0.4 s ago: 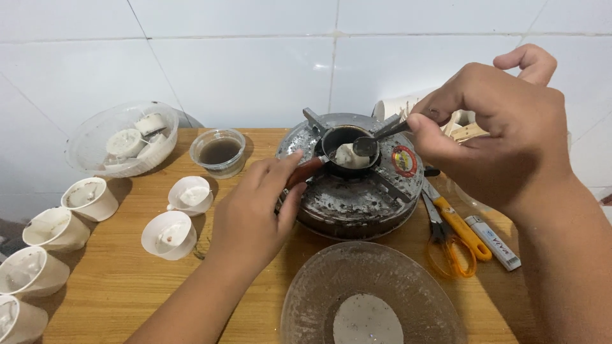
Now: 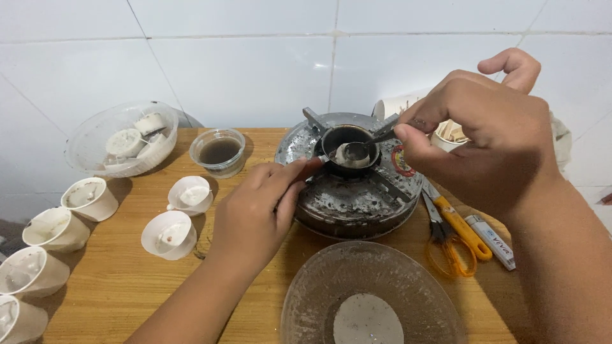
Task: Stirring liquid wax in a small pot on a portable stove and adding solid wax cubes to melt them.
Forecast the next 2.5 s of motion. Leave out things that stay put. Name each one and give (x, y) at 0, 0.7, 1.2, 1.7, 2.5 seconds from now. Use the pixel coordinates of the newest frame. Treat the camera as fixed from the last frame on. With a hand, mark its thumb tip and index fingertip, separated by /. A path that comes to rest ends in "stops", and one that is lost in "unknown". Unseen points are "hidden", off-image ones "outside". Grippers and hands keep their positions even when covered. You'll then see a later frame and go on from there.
small dark metal spoon: (382, 139) (389, 138) (379, 134) (367, 139) (392, 126)
right hand: (403, 124)/(423, 139) (407, 121)/(431, 133) (398, 124)/(420, 137) (380, 139)/(398, 150) (427, 108)/(445, 121)

